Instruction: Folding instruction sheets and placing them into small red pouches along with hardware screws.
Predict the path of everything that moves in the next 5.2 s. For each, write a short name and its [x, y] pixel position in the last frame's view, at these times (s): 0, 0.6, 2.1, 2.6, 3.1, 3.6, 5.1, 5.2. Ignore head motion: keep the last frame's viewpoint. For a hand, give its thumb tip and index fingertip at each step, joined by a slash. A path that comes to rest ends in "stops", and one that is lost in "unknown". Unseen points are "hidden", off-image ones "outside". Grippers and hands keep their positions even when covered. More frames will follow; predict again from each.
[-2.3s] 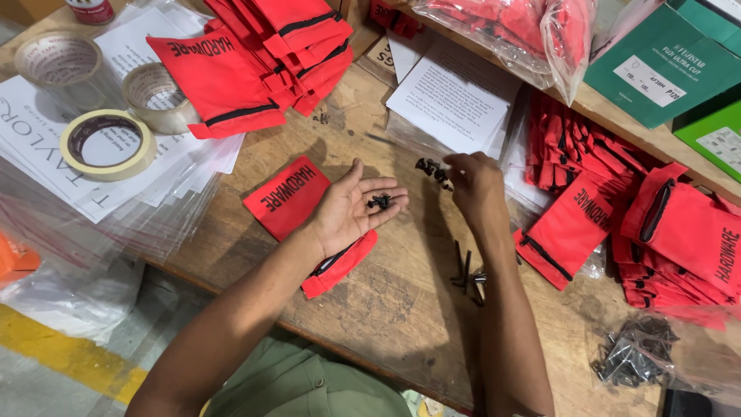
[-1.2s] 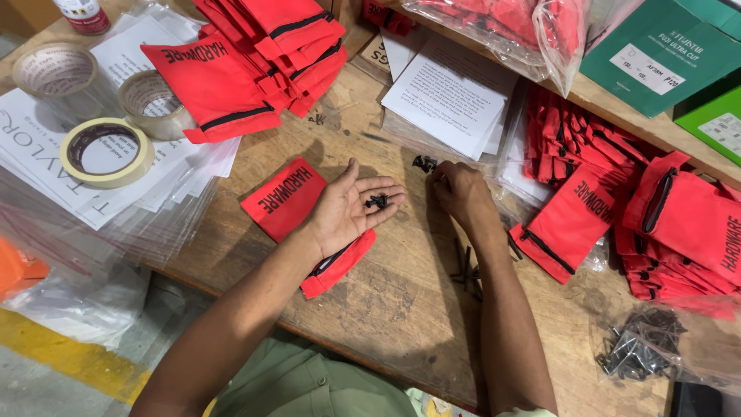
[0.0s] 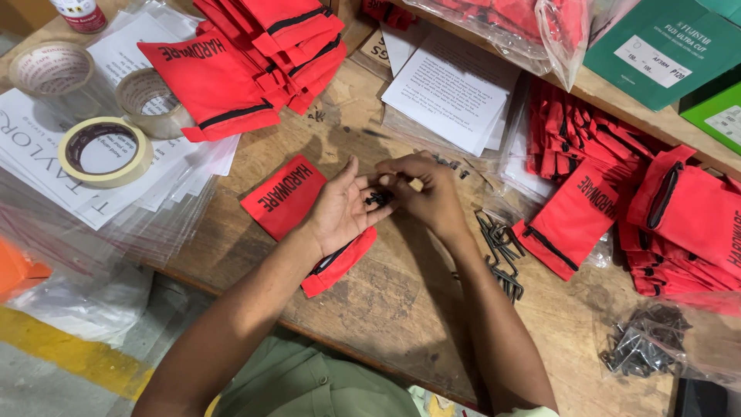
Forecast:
red HARDWARE zip pouch: [301, 218] [301, 218] [304, 221] [305, 217] [303, 216] [316, 230] [327, 224] [324, 224]
handful of small black screws: [379, 198] [378, 194] [393, 238] [393, 241] [392, 244] [366, 252] hidden hidden
left hand: [350, 155]/[389, 175] [348, 156]/[389, 179] [334, 245]/[330, 239] [334, 241]/[330, 236] [333, 236]/[327, 234] [348, 245]/[343, 239] [312, 247]/[325, 238] [310, 247]/[323, 238]
right hand: [387, 179]/[381, 165] [414, 167]/[408, 157] [467, 214]/[391, 193] [416, 226]/[392, 191] [421, 221]/[385, 197] [396, 216]/[350, 218] [330, 293]/[329, 277] [330, 287]/[333, 273]

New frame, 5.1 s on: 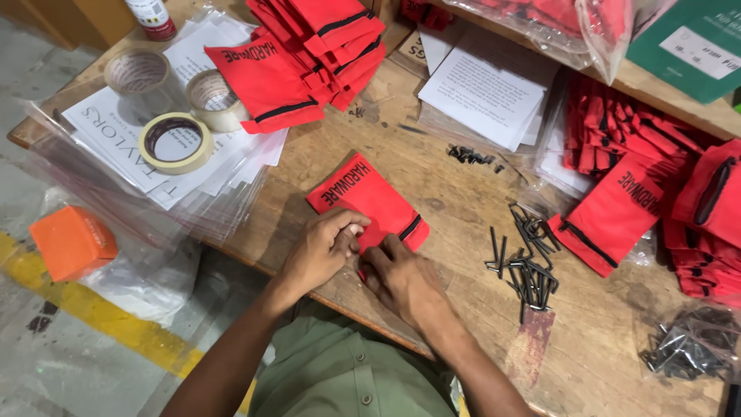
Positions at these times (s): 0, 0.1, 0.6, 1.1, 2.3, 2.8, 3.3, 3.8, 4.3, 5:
red HARDWARE zip pouch: [367, 212] [364, 212] [360, 212] [358, 213] [339, 159] [291, 69] hidden hidden hidden hidden
left hand: [354, 231]/[367, 223] [353, 231]/[364, 223] [344, 235]/[358, 225] [364, 268]/[367, 243] [325, 259]/[289, 253] [313, 239]/[283, 221] [357, 235]/[359, 225] [365, 234]/[366, 222] [360, 234]/[362, 223] [353, 229]/[353, 218]
right hand: [370, 274]/[369, 259] [370, 269]/[373, 256] [369, 284]/[363, 268] [384, 255]/[379, 245] [396, 189]/[368, 148] [311, 132]/[282, 86] [553, 201]/[543, 181] [562, 209]/[560, 198] [429, 114]/[423, 88] [441, 86]/[438, 81]

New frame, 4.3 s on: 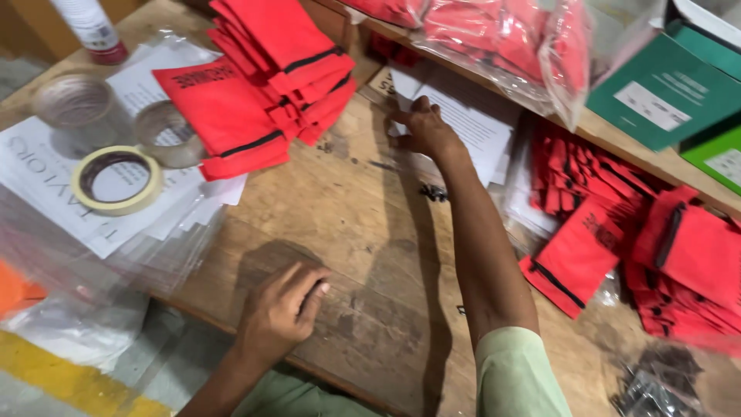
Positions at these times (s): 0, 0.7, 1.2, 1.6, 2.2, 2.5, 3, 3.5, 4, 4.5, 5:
white instruction sheet: [469, 133] [454, 118] [445, 113] [362, 137] [366, 143] [367, 143] [370, 144] [368, 155] [349, 159] [371, 170] [335, 168]
white instruction sheet: hidden hidden hidden [385, 140] [385, 148] [385, 149] [388, 149] [388, 145] [389, 153] [466, 108] [467, 105]
left hand: [323, 284]/[324, 271] [315, 277]/[316, 264] [336, 244]/[331, 221] [330, 182]/[334, 169] [327, 180]/[334, 172] [330, 181]/[337, 176] [340, 180]/[341, 179] [336, 186]/[340, 177] [321, 170]/[321, 175] [299, 180]/[299, 169] [290, 183]/[263, 153]
right hand: [395, 144]/[389, 118] [406, 117]/[403, 111] [390, 83]/[397, 97] [325, 180]/[323, 160] [334, 178]/[328, 166] [341, 174]/[334, 166] [349, 180]/[340, 168] [351, 181]/[344, 168] [332, 198]/[325, 193] [445, 139]/[469, 115] [501, 150]/[523, 139]

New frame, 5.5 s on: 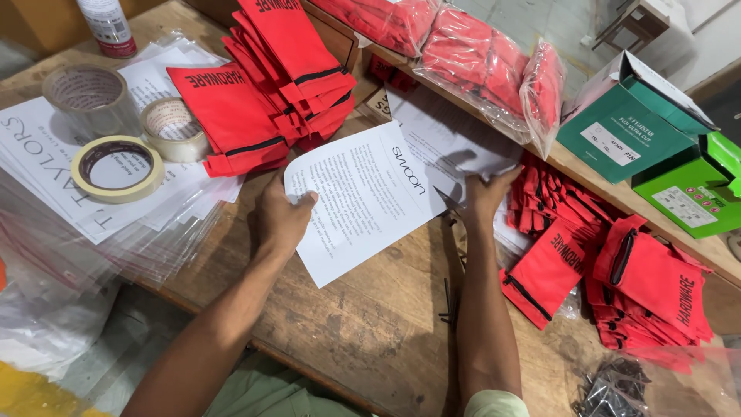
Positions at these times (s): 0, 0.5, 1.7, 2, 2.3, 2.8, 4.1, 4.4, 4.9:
white instruction sheet: [362, 200] [364, 196] [294, 256] [295, 256] [294, 256] [294, 256] [295, 251] [294, 251] [299, 276]
left hand: [313, 196]/[305, 177] [302, 188]/[298, 181] [245, 240]/[264, 233] [251, 242]/[266, 232] [249, 242]/[266, 233] [253, 246]/[264, 235] [266, 252]/[261, 230] [264, 252]/[261, 230] [268, 268]/[246, 224]
right hand: [470, 179]/[514, 166] [422, 176]/[426, 167] [324, 322]/[298, 284] [329, 321]/[297, 288] [324, 320]/[295, 291] [326, 323]/[299, 287] [328, 328]/[313, 290] [326, 327]/[312, 291] [308, 309]/[307, 248]

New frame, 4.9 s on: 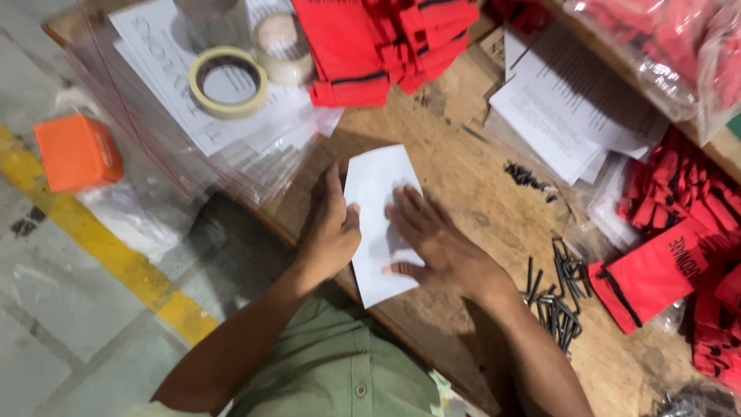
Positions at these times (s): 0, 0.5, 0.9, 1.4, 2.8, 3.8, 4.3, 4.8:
white instruction sheet: [386, 224] [383, 224] [376, 225] [373, 222] [424, 175] [390, 190] [388, 190] [400, 189]
left hand: [354, 209]/[338, 161] [343, 218]/[320, 153] [357, 217]/[372, 189] [359, 215]/[371, 187] [404, 271]/[412, 241] [382, 255]/[383, 242] [383, 257]/[392, 240] [411, 238]/[391, 234]
right hand: [392, 259]/[398, 196] [376, 220]/[400, 169] [388, 198]/[399, 154] [415, 262]/[428, 224] [454, 203]/[458, 187] [411, 245]/[398, 211] [413, 248]/[397, 214] [463, 229]/[469, 190]

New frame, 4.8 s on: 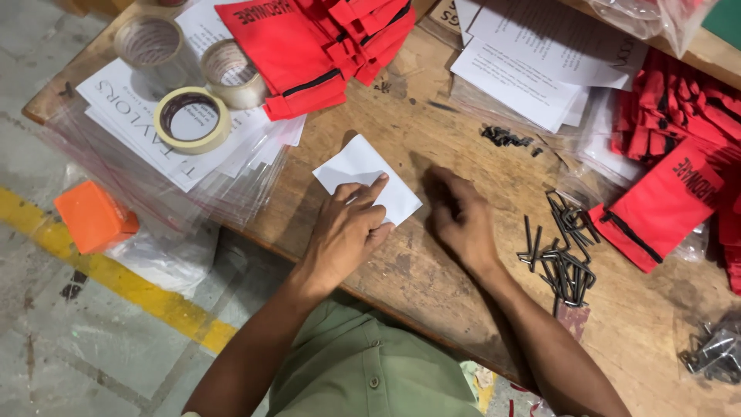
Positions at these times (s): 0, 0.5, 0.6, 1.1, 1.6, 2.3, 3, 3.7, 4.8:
white instruction sheet: [367, 185] [369, 190] [369, 188] [362, 187] [365, 197] [367, 219] [367, 225] [357, 230] [475, 155]
red HARDWARE zip pouch: [658, 206] [658, 206] [658, 206] [658, 206] [658, 206] [658, 206] [688, 181] [383, 158] [346, 182]
left hand: [389, 230]/[368, 230] [384, 242]/[418, 209] [384, 238]/[417, 209] [407, 214]/[393, 181] [366, 171]/[364, 144] [347, 176]/[358, 163] [380, 188]/[374, 176] [348, 216]/[338, 183] [397, 193]/[380, 168]
right hand: [440, 211]/[436, 171] [427, 231]/[421, 209] [427, 226]/[426, 209] [426, 225]/[422, 199] [385, 186]/[379, 162] [376, 174]/[375, 167] [668, 189]/[694, 178] [402, 176]/[394, 163] [492, 173]/[561, 111]

